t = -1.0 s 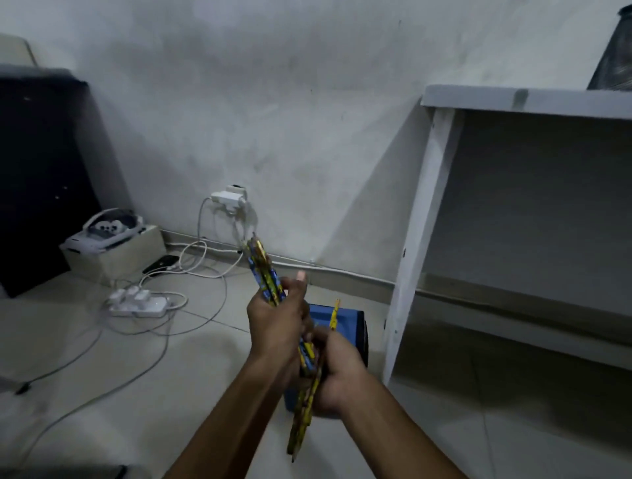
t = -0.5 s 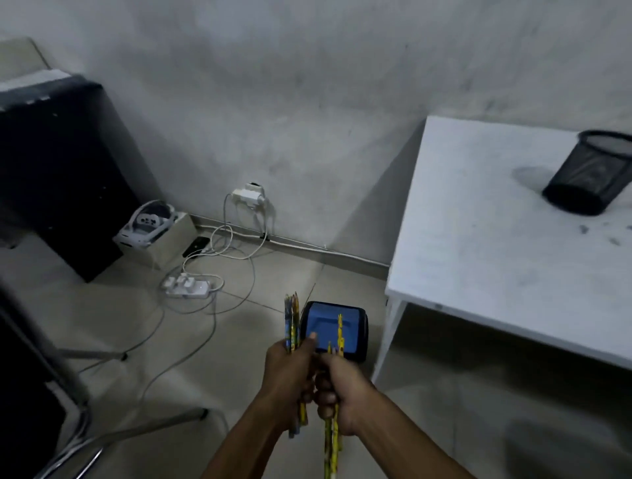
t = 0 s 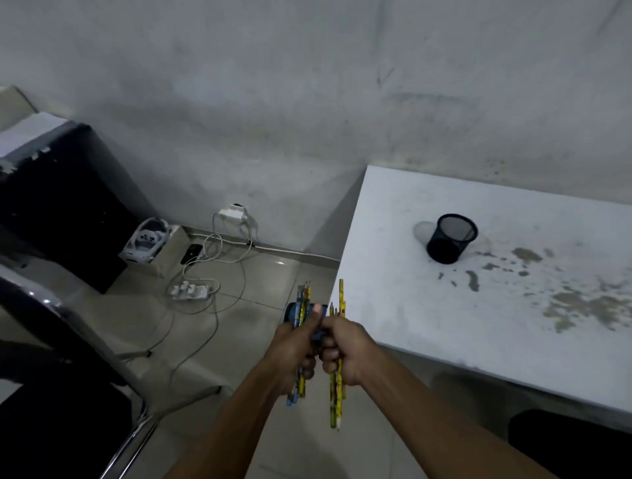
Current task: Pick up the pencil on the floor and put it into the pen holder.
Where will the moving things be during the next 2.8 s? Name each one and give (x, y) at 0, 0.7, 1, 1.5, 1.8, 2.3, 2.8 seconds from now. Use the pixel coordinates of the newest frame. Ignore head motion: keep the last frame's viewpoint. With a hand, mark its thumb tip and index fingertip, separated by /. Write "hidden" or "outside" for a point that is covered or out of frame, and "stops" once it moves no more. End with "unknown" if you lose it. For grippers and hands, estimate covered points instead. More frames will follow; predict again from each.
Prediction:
bunch of blue and yellow pencils: (299, 343) (427, 222) (443, 190) (453, 194) (457, 204) (465, 199) (452, 214)
bunch of yellow pencils: (338, 359) (484, 249) (498, 209) (498, 197) (491, 209) (484, 220) (475, 222)
left hand: (322, 302)/(323, 332) (444, 199)/(439, 221) (456, 171)/(457, 194) (466, 181)/(462, 198) (474, 191)/(469, 198) (473, 198)/(481, 187) (463, 216)/(461, 209)
right hand: (320, 325)/(319, 331) (482, 216)/(483, 229) (503, 184)/(499, 198) (492, 181)/(478, 200) (480, 195)/(468, 207) (470, 204)/(460, 223) (459, 224)/(463, 216)

